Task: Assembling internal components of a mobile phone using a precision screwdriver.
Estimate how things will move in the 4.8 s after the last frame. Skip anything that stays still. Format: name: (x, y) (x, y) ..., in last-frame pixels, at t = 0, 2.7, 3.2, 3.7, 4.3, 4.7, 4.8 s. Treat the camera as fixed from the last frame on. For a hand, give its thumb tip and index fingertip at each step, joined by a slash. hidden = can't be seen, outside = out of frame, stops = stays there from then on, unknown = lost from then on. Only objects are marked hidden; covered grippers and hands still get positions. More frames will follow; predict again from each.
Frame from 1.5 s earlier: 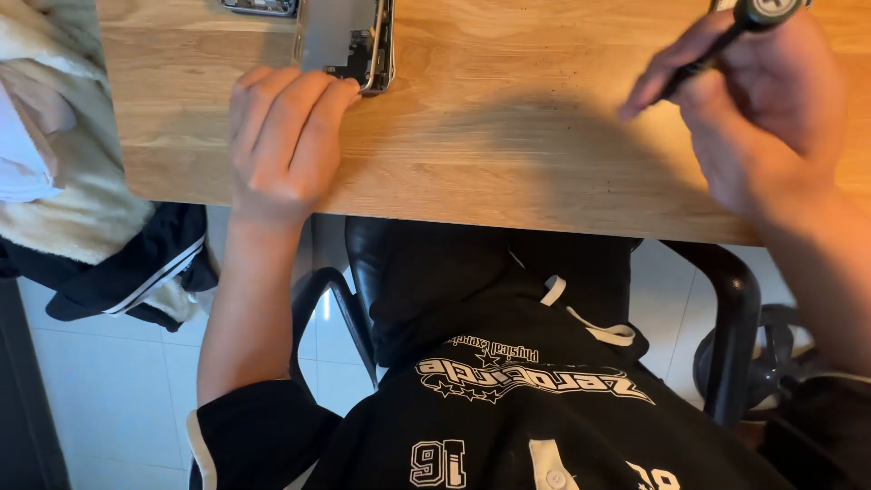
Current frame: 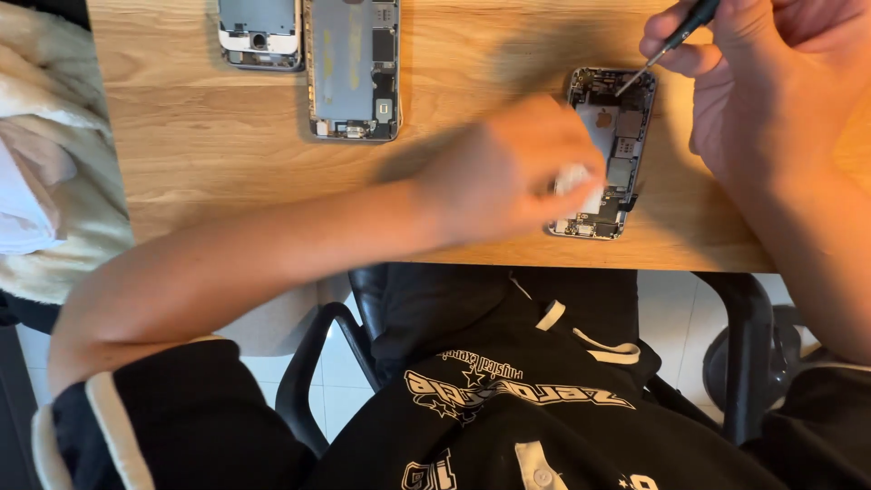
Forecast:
black precision screwdriver: (685, 30) hidden hidden (714, 77) (670, 42) (655, 55) (653, 56)
small phone chassis with logic board: (603, 152) (603, 152) (603, 152) (603, 152) (594, 168) stops
left hand: (597, 182)/(595, 184) (587, 133)/(589, 116) (585, 137)/(586, 119) (585, 184)/(583, 51) (574, 230)/(562, 73) (563, 230)/(566, 70) (563, 230)/(565, 69)

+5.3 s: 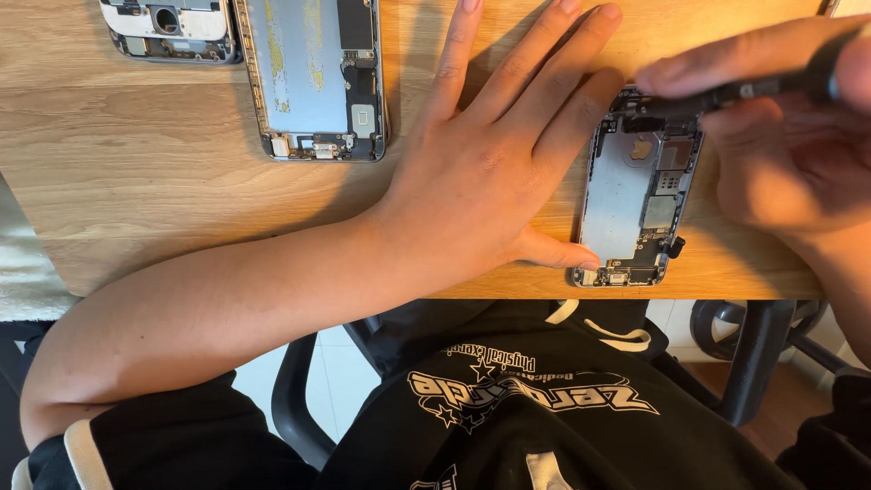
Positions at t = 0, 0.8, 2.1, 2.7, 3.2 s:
black precision screwdriver: (742, 91) (761, 124) hidden hidden (777, 177)
small phone chassis with logic board: (636, 188) (637, 188) (621, 154) (537, 244) (324, 61)
empty silver phone housing: outside outside outside outside (852, 76)
left hand: (594, 261)/(605, 70) (597, 264)/(611, 64) (587, 264)/(631, 205) (478, 319)/(497, 299) (295, 142)/(344, 130)
right hand: (736, 144)/(800, 55) (684, 181)/(788, 157) outside outside (778, 141)/(770, 126)

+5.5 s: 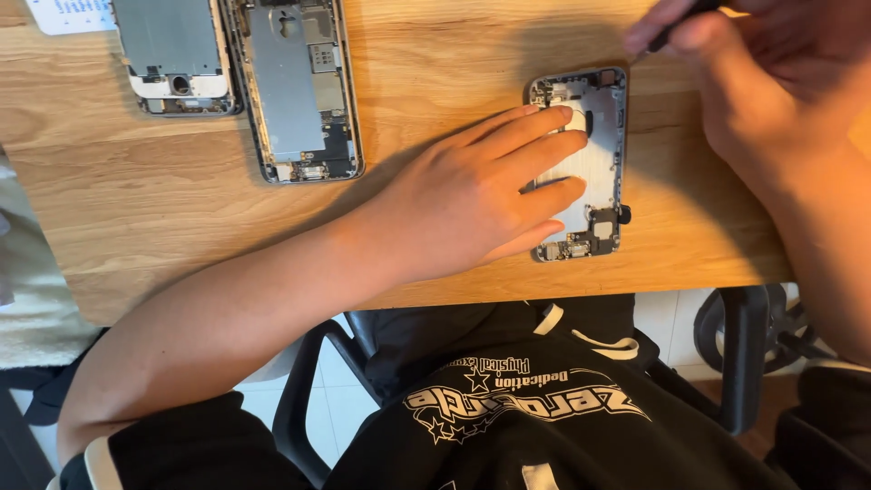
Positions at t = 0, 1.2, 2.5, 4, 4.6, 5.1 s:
black precision screwdriver: hidden (702, 28) (707, 49) (714, 59) (709, 61) (705, 72)
left hand: (561, 216)/(563, 190) (558, 229)/(558, 149) (553, 218)/(554, 148) (552, 222)/(561, 146) stops

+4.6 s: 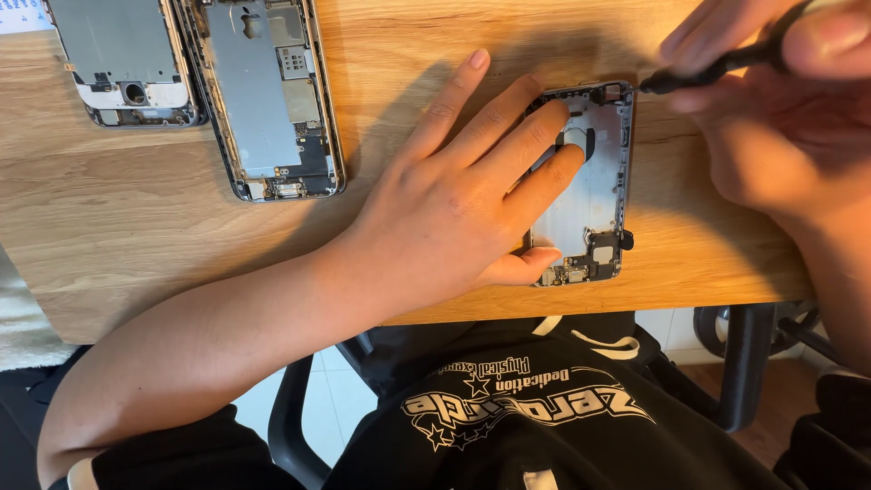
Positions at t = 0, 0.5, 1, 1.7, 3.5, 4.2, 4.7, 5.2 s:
black precision screwdriver: (735, 59) (732, 74) (738, 26) (710, 33) hidden hidden (705, 62) (703, 89)
empty silver phone housing: (581, 184) (580, 186) (579, 184) (577, 185) (571, 196) (570, 189) (555, 131) (556, 132)
left hand: (547, 232)/(562, 153) (543, 230)/(562, 153) (553, 229)/(554, 157) (548, 227)/(553, 159) (555, 215)/(587, 135) (565, 324)/(602, 151) (546, 261)/(565, 77) (551, 257)/(562, 81)
right hand: (682, 87)/(817, 54) (647, 122)/(784, 84) (692, 34)/(671, 105) (663, 45)/(660, 79) unknown

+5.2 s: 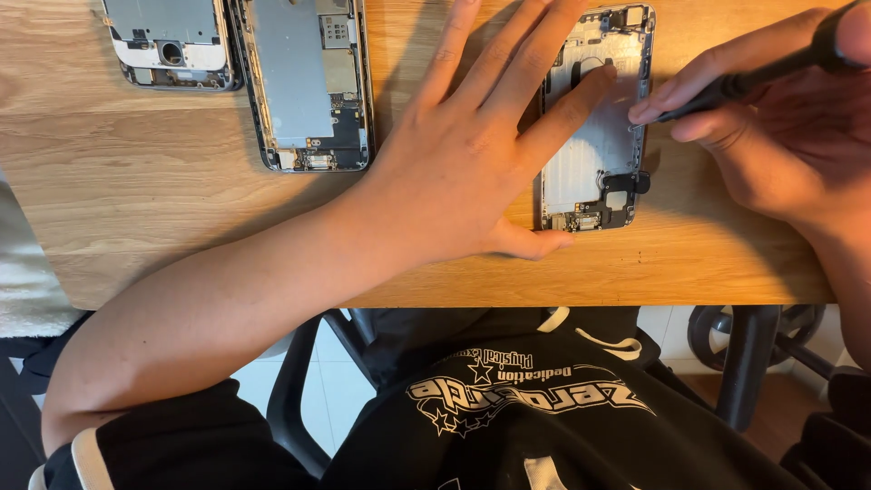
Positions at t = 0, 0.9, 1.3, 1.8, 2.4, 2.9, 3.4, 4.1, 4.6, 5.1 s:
black precision screwdriver: (749, 82) (746, 130) (753, 121) (738, 129) (734, 138) (755, 110) (758, 66) (746, 124) (721, 141) (710, 169)
left hand: (578, 246)/(607, 68) (575, 246)/(610, 69) (572, 253)/(620, 66) (576, 257)/(631, 67) (575, 255)/(626, 70) (573, 253)/(630, 70) (594, 223)/(614, 74) (609, 130)/(564, 130) (582, 225)/(609, 64) (580, 224)/(601, 66)
right hand: (669, 101)/(679, 95) (711, 132)/(743, 138) (700, 138)/(816, 119) (718, 133)/(778, 134) (737, 178)/(775, 149) (683, 149)/(816, 103) (677, 107)/(687, 87) (680, 176)/(815, 92) (662, 196)/(769, 133) (687, 220)/(723, 165)

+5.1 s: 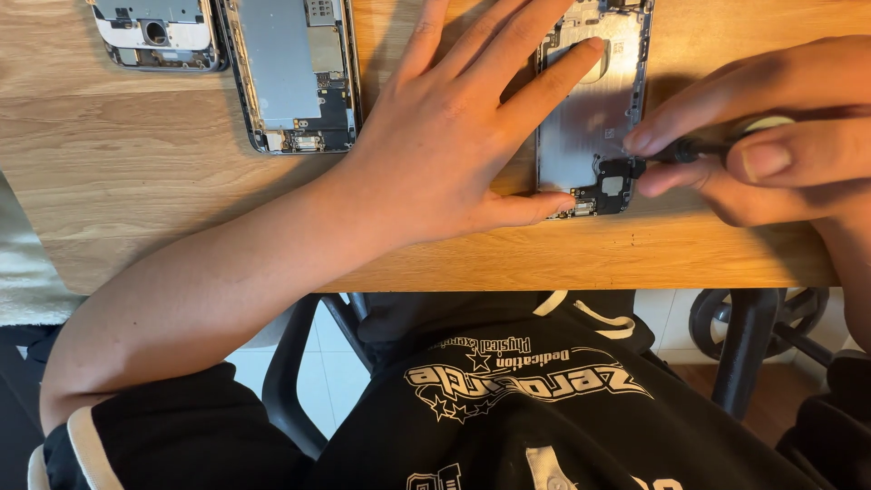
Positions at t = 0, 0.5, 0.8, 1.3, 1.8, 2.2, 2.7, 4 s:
black precision screwdriver: (701, 146) (708, 158) (703, 164) (696, 161) (689, 156) (667, 140) (732, 50) (690, 128)
left hand: (572, 206)/(592, 41) (574, 204)/(594, 41) (577, 200)/(594, 39) (579, 205)/(596, 39) (579, 202)/(597, 35) (574, 205)/(592, 40) (597, 183)/(606, 93) (576, 112)/(573, 96)
right hand: (679, 199)/(713, 139) (755, 193)/(694, 161) (743, 188)/(672, 173) (703, 219)/(718, 184) (690, 195)/(709, 184) (671, 162)/(658, 148) (661, 86)/(671, 70) (654, 173)/(723, 115)

